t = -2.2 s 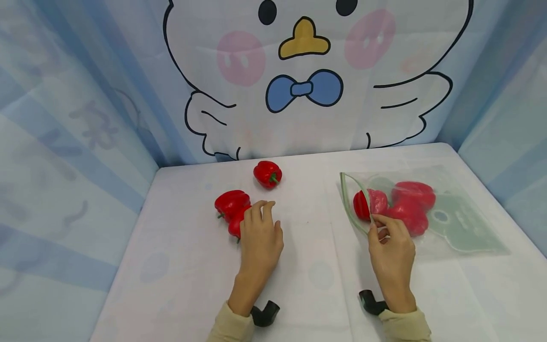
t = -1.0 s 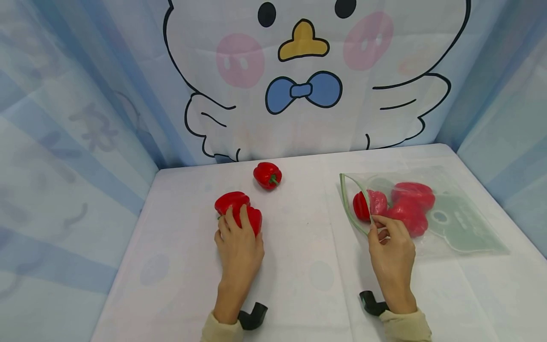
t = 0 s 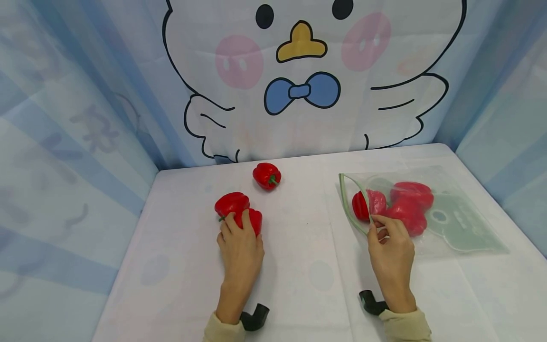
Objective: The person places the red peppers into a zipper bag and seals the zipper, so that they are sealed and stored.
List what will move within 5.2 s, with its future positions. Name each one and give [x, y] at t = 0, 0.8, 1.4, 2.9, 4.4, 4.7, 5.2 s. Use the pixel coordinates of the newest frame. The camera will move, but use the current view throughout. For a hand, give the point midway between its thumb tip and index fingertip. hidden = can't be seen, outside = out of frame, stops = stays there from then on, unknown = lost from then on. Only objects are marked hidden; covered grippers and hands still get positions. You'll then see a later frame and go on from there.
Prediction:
red bell pepper: [249, 222] [253, 222] [279, 217] [342, 197] [355, 196] [357, 194] [362, 193]
red bell pepper: [369, 205] [369, 205] [369, 205] [369, 205] [384, 203] [387, 203] [392, 202]
red bell pepper: [408, 218] [408, 218] [408, 218] [408, 218] [420, 223] [422, 224] [425, 225]
left hand: [256, 225] [262, 224] [281, 211] [335, 192] [351, 192] [349, 192] [354, 192]

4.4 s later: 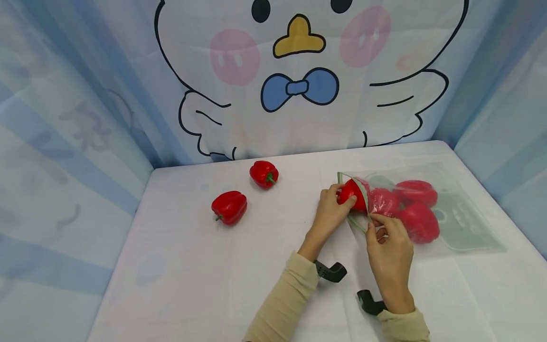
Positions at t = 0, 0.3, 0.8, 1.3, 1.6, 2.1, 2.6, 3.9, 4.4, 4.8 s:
red bell pepper: [353, 195] [356, 193] [360, 192] [361, 190] [362, 189] [366, 189] [373, 190] stops
red bell pepper: [383, 202] [386, 202] [391, 201] [392, 202] [393, 201] [396, 201] [404, 200] stops
red bell pepper: [419, 222] [421, 223] [424, 225] [425, 224] [425, 225] [429, 225] [436, 228] stops
red bell pepper: [416, 193] [417, 192] [418, 191] [417, 189] [417, 189] [419, 188] [425, 186] stops
left hand: [349, 191] [347, 190] [352, 190] [354, 190] [353, 190] [354, 192] [359, 196] [338, 189] [310, 178] [280, 166]

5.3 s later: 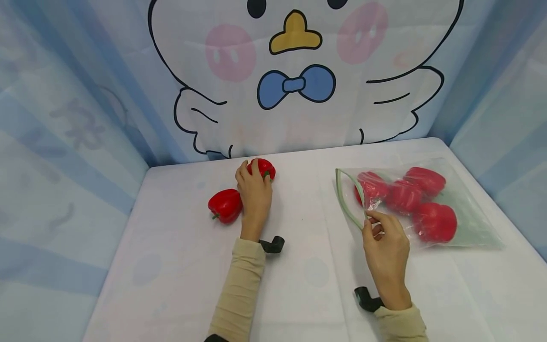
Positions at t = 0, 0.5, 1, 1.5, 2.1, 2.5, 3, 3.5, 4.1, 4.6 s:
red bell pepper: [262, 171] [262, 171] [263, 172] [265, 172] [274, 173] [288, 176] [308, 181] [326, 188] [346, 205] [351, 215]
left hand: [265, 169] [265, 169] [262, 169] [264, 168] [269, 170] [282, 174] [300, 179] [318, 185] [339, 197] [352, 206]

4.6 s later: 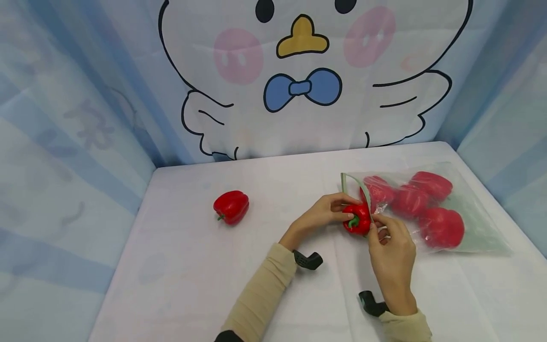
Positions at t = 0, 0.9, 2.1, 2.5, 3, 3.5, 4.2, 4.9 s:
red bell pepper: [356, 219] [360, 219] [392, 225] [402, 229] [408, 231] stops
left hand: [357, 209] [355, 210] [372, 218] [376, 221] [378, 222] [367, 225] [323, 212] [276, 193]

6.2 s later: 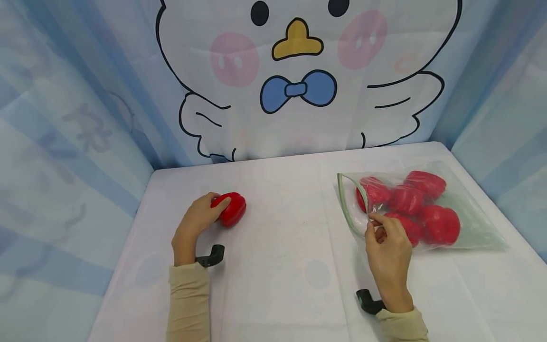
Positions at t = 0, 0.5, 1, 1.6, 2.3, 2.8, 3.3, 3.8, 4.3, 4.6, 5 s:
red bell pepper: [229, 208] [233, 209] [237, 202] [252, 190] [294, 190] [317, 195] [338, 202] [351, 203] [356, 202] [365, 205] [373, 207]
left hand: [226, 199] [233, 202] [237, 195] [254, 185] [295, 184] [314, 188] [331, 196] [343, 200] [348, 199] [354, 203] [359, 207]

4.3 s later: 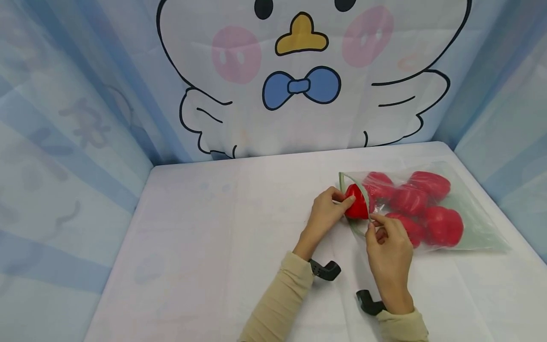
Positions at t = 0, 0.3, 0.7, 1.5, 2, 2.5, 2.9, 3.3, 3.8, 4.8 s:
red bell pepper: [359, 201] [368, 205] [376, 207] [385, 207] stops
left hand: [350, 198] [356, 203] [361, 207] [361, 213] [360, 212] [353, 199] [354, 206] [355, 210] [355, 212] [350, 215]
right hand: [371, 219] [370, 220] [370, 219] [369, 219] [368, 221] [365, 223] [365, 226] [364, 228] [363, 225] [361, 230]

